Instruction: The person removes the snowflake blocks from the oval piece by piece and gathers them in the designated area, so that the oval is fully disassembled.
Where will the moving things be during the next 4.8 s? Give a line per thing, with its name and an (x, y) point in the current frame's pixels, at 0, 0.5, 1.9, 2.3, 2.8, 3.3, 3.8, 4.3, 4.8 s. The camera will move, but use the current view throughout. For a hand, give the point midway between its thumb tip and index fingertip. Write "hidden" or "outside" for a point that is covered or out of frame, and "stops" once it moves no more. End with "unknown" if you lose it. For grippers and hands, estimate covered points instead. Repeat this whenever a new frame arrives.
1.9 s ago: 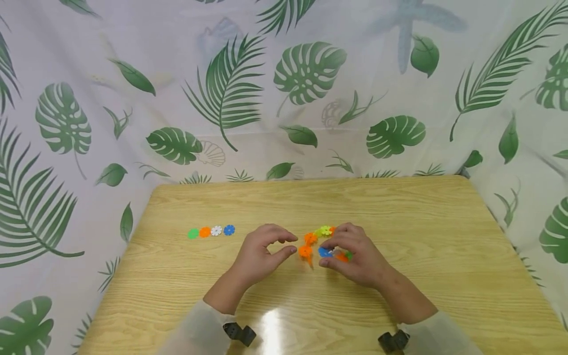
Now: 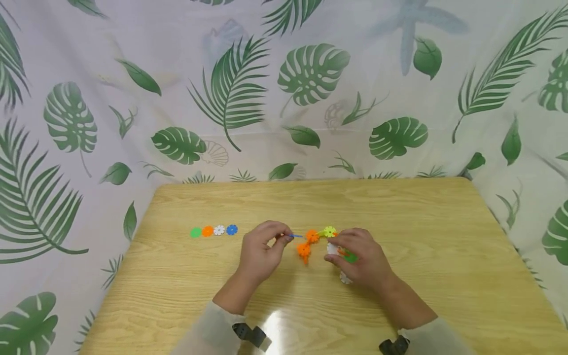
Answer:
blue snowflake block: (295, 236) (268, 241) (233, 242) stops
white snowflake block: (333, 249) (331, 251) (329, 252) (329, 252) (328, 253) (323, 256) (320, 258) (315, 253) (313, 254)
orange snowflake block: (342, 252) (341, 255) (340, 255) (340, 255) (339, 256) (334, 262) (329, 264) (323, 258) (322, 258)
green snowflake block: (351, 258) (350, 260) (349, 260) (350, 259) (349, 261) (344, 263) (340, 265) (336, 261) (334, 259)
left hand: (303, 233) (275, 235) (241, 235) (241, 235) (254, 233) (306, 245) (325, 252) (319, 248) (317, 249)
right hand: (330, 244) (330, 247) (329, 248) (330, 248) (329, 249) (324, 254) stops

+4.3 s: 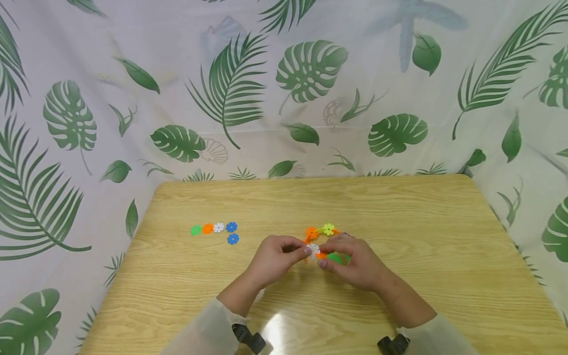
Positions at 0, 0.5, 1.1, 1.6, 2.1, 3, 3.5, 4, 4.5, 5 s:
white snowflake block: (313, 250) (311, 251) (307, 251) (267, 232) (234, 237) (218, 240) stops
orange snowflake block: (321, 255) (320, 255) (317, 255) (336, 249) (334, 253) (332, 254) (330, 256) stops
green snowflake block: (335, 258) (333, 256) (331, 256) (351, 252) (350, 255) (349, 257) (347, 257) stops
left hand: (317, 245) (315, 246) (311, 248) (274, 230) (244, 233) (229, 233) (229, 233) (230, 234) (234, 232) (266, 236)
right hand: (324, 252) (324, 252) (321, 252) (339, 246) (336, 250) (334, 253) stops

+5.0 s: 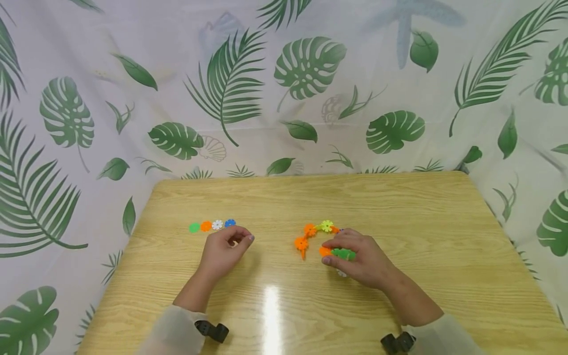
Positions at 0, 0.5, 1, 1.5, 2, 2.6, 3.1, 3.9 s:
orange snowflake block: (325, 251) (319, 255) (316, 261) (310, 257) (306, 257) (250, 236) (208, 236) (206, 241)
green snowflake block: (341, 253) (333, 255) (328, 262) (321, 259) (319, 260) (345, 251) (346, 252) (340, 258)
left hand: (264, 233) (299, 244) (317, 254) (313, 250) (309, 252) (260, 234) (221, 231) (216, 235)
right hand: (329, 248) (323, 251) (321, 255) (323, 256) (322, 256) (346, 247) (347, 248) (341, 254)

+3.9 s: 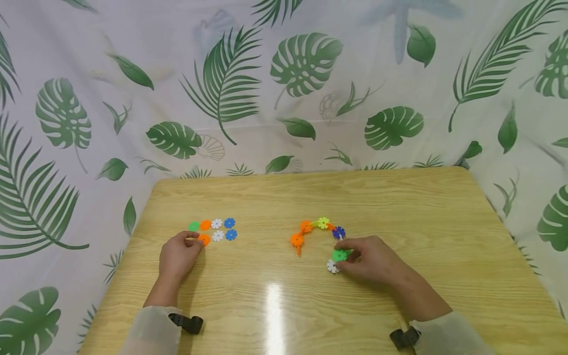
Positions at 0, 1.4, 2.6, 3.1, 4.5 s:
multicolored snowflake block chain: (323, 225) (313, 238) (318, 236) (320, 239) (341, 231)
green snowflake block: (339, 255) (341, 253) (336, 265) (332, 266) (201, 240)
left hand: (216, 233) (222, 234) (310, 252) (332, 256) (214, 234)
right hand: (340, 252) (344, 252) (336, 263) (335, 263) (348, 254)

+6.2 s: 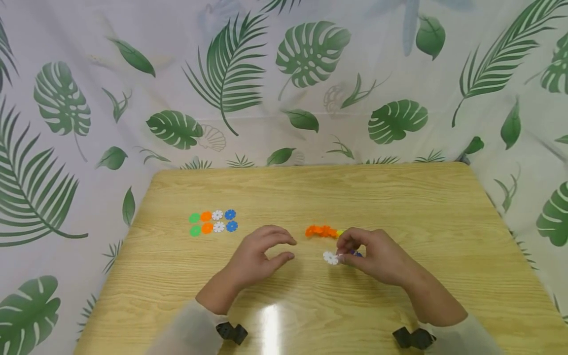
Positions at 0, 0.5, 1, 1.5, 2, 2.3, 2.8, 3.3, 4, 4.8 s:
multicolored snowflake block chain: (335, 234) (332, 241) (341, 251) (333, 245) (332, 243) (333, 243) (332, 242) (330, 246) (327, 248) (334, 257)
white snowflake block: (330, 257) (331, 261) (325, 250) (310, 241) (264, 237) (243, 235) (235, 237) stops
white snowflake block: hidden hidden (334, 255) (336, 246) (341, 242) (343, 240) (341, 240) (337, 241) (332, 245) (322, 253)
green snowflake block: hidden hidden (344, 256) (347, 251) (351, 245) (353, 244) (351, 245) (347, 246) (343, 248) (332, 259)
left hand: (302, 244) (329, 252) (326, 243) (313, 237) (273, 233) (253, 231) (245, 233) (242, 233) (308, 239) (325, 244)
right hand: (342, 248) (338, 251) (335, 252) (338, 243) (342, 237) (345, 233) (344, 237) (341, 239) (340, 245) (331, 255)

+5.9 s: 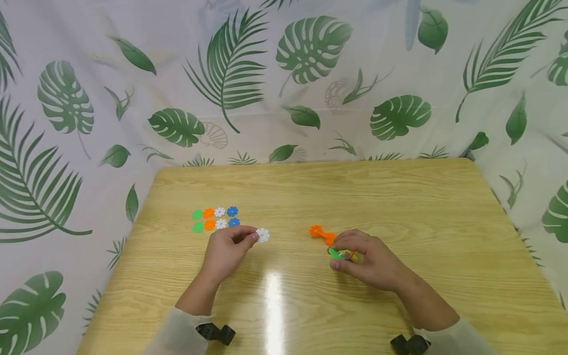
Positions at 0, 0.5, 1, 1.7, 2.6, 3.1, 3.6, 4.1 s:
multicolored snowflake block chain: (335, 245) (335, 244) (336, 244) (337, 246) (336, 257) (335, 260) (331, 257) (332, 254)
white snowflake block: (262, 235) (236, 238) (220, 237) stops
green snowflake block: (335, 253) (334, 253) (335, 253) (332, 255) (325, 261) (324, 266) (318, 254) (299, 243)
left hand: (270, 230) (246, 232) (230, 231) (230, 230) (296, 243) (326, 258) (319, 248) (303, 240)
right hand: (337, 254) (337, 254) (336, 251) (333, 254) (328, 261) (326, 264) (328, 254) (335, 247)

